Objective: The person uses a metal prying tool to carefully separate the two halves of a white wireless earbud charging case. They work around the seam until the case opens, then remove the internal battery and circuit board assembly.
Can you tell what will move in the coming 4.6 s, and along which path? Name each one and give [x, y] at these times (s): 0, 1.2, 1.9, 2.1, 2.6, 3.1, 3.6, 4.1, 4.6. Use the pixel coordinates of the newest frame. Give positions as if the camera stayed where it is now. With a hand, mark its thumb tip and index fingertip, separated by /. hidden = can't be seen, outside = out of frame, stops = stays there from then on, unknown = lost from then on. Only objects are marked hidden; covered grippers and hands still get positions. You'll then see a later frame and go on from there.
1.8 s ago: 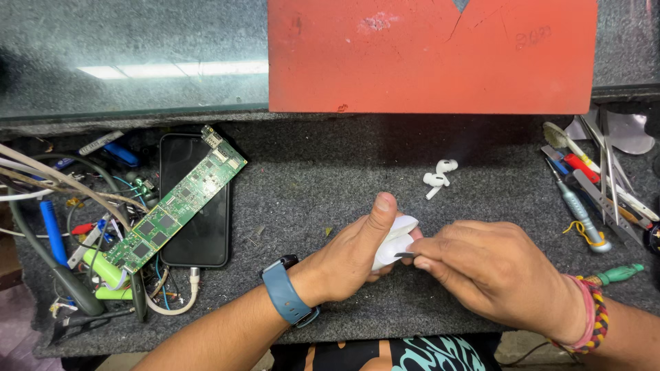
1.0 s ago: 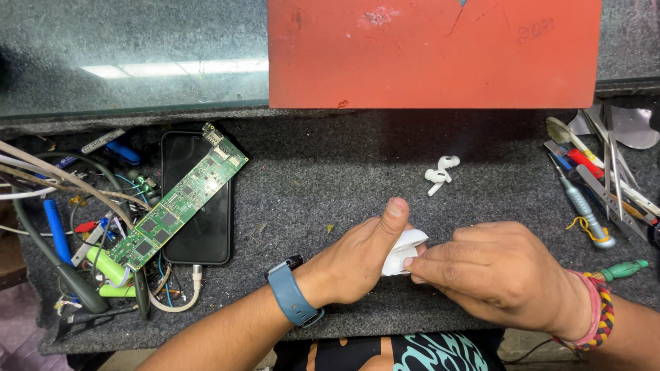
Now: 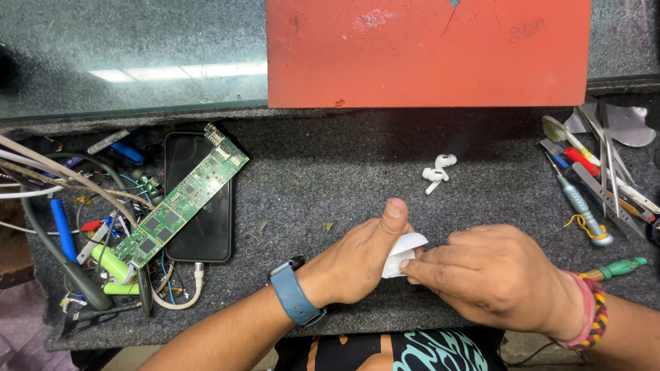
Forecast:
white earbud charging case: [403, 254] [396, 240] [385, 232] [384, 230] [383, 231] [382, 230] [381, 234] [385, 234] [390, 234]
thin metal prying tool: [401, 274] [393, 264] [385, 255] [384, 254] [383, 255] [395, 246] [406, 239] [416, 232] [420, 228]
left hand: [390, 202]/[411, 260] [366, 190]/[413, 252] [343, 189]/[407, 232] [339, 191]/[405, 231] [338, 191]/[405, 231] [358, 179]/[402, 232] [336, 217]/[399, 221] [353, 242]/[397, 223] [378, 248]/[395, 225]
right hand: [428, 285]/[409, 268] [413, 268]/[403, 254] [413, 271]/[400, 244] [413, 273]/[399, 245] [413, 273]/[397, 244] [457, 231]/[453, 225] [433, 236]/[429, 245] [432, 245]/[427, 244] [424, 248]/[439, 252]

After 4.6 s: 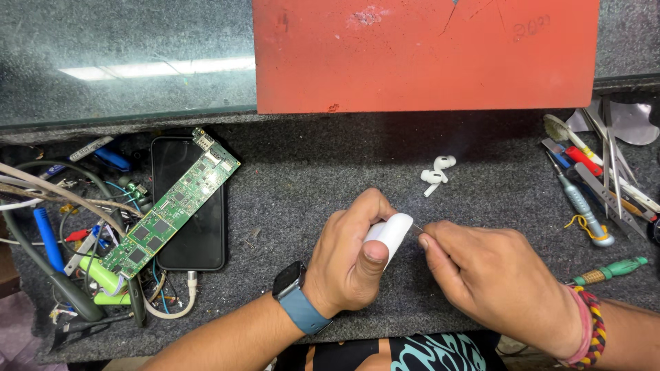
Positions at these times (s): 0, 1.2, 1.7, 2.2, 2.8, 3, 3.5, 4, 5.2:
white earbud charging case: [388, 237] [384, 227] [396, 247] [386, 230] [390, 244] [392, 246] [394, 248] [398, 247] [380, 221]
thin metal prying tool: [419, 229] [399, 255] [438, 256] [430, 261] [401, 276] [401, 276] [399, 279] hidden [394, 258]
left hand: [375, 254]/[393, 226] [351, 200]/[411, 227] [378, 197]/[427, 234] [370, 180]/[409, 231] [386, 199]/[412, 241] [390, 200]/[412, 243] [381, 196]/[410, 240] [383, 199]/[407, 235] [349, 191]/[383, 209]
right hand: [423, 249]/[439, 253] [411, 273]/[414, 269] [411, 253]/[399, 232] [443, 282]/[432, 270] [414, 285]/[438, 290] [410, 285]/[427, 284] [413, 291]/[426, 289] [403, 288]/[420, 288] [397, 265]/[431, 283]

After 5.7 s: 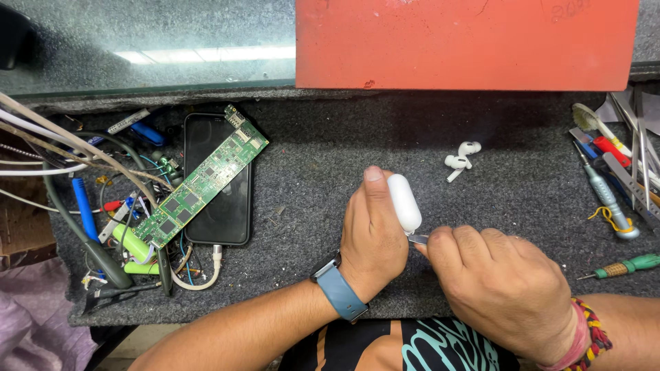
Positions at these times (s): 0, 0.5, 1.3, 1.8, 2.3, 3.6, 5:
white earbud charging case: [404, 204] [409, 209] [416, 230] [402, 204] [408, 202] [413, 210] [406, 199]
thin metal prying tool: [417, 239] [417, 238] [448, 219] [453, 205] [436, 203] [440, 202] [437, 198]
left hand: [375, 173]/[405, 196] [378, 168]/[412, 200] [393, 152]/[449, 224] [380, 148]/[429, 214] [385, 157]/[429, 201] [418, 233]/[429, 202] [419, 200]/[426, 193]
right hand: [423, 245]/[457, 261] [423, 253]/[447, 251] [435, 223]/[430, 201] [472, 216]/[467, 209] [452, 217]/[461, 230] [437, 223]/[456, 217] [441, 206]/[461, 232]

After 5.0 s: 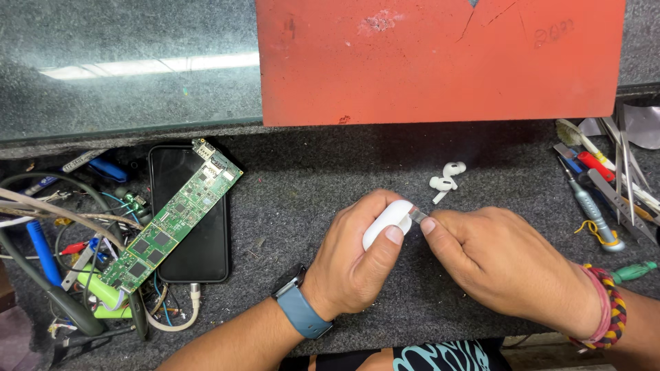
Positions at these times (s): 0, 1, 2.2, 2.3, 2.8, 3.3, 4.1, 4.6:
white earbud charging case: [388, 225] [396, 237] [391, 242] [390, 243] [386, 247] [386, 238] [397, 248] [391, 226]
thin metal prying tool: [419, 216] [419, 224] [416, 229] [417, 230] [419, 233] [426, 233] [415, 263] [409, 238]
left hand: [400, 230]/[408, 214] [416, 244]/[399, 212] [407, 251]/[401, 218] [407, 253]/[402, 221] [397, 258]/[403, 227] [390, 234]/[404, 228] [407, 234]/[407, 247] [392, 203]/[407, 228]
right hand: [423, 225]/[445, 250] [414, 238]/[437, 245] [420, 239]/[449, 255] [419, 240]/[450, 257] [424, 239]/[462, 271] [445, 249]/[465, 254] [425, 279]/[453, 272] [412, 255]/[438, 250]

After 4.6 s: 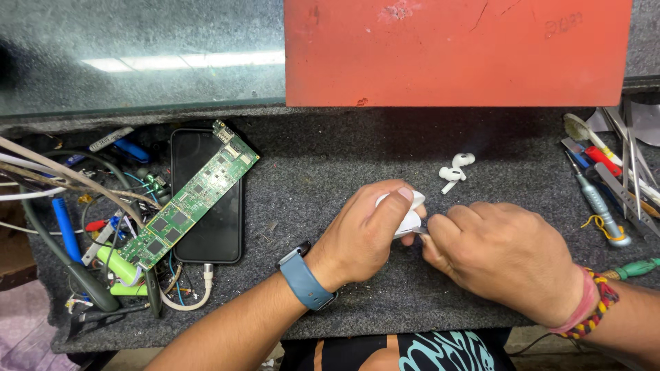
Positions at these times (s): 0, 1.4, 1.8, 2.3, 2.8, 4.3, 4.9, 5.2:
white earbud charging case: [404, 215] [395, 208] [391, 208] [410, 225] [410, 225] [412, 213] [410, 242] [409, 230]
thin metal prying tool: [421, 229] [410, 217] [406, 215] [432, 238] [433, 213] [454, 201] [448, 230] [450, 221]
left hand: [406, 192]/[419, 219] [394, 191]/[403, 205] [373, 186]/[404, 212] [408, 195]/[426, 232] [404, 222]/[413, 150] [396, 182]/[427, 186] [410, 201]/[431, 248] [398, 180]/[424, 242]
right hand: [423, 246]/[449, 242] [409, 229]/[447, 231] [403, 228]/[442, 229] [447, 256]/[457, 242] [436, 224]/[418, 200] [437, 235]/[436, 206] [439, 246]/[426, 220] [436, 238]/[423, 203]

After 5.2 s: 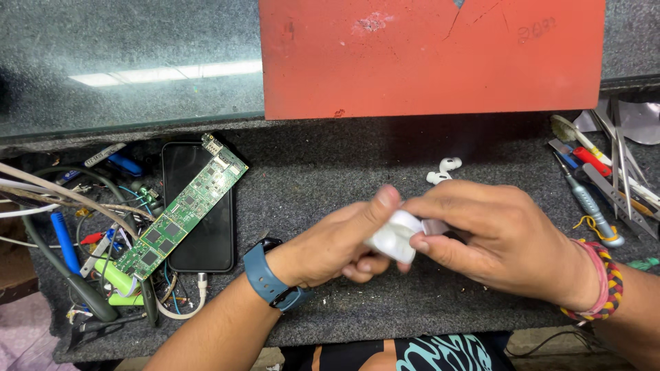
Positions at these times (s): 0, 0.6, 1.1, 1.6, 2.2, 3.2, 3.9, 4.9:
white earbud charging case: [395, 237] [387, 236] [380, 252] [378, 257] [373, 256] [376, 263] [378, 266] [376, 272]
thin metal prying tool: [434, 227] [428, 271] [417, 240] [415, 249] [403, 248] [399, 251] [396, 252] [403, 266]
left hand: [381, 187]/[412, 248] [379, 197]/[417, 217] [383, 214]/[403, 235] [377, 216]/[403, 240] [358, 213]/[398, 239] [364, 225]/[394, 245] [363, 232]/[385, 245] [369, 236]/[380, 244]
right hand: [421, 244]/[407, 209] [417, 255]/[404, 237] [433, 254]/[426, 240] [420, 257]/[449, 253] [409, 248]/[419, 233] [404, 252]/[434, 258] [402, 258]/[424, 257] [415, 277]/[424, 267]

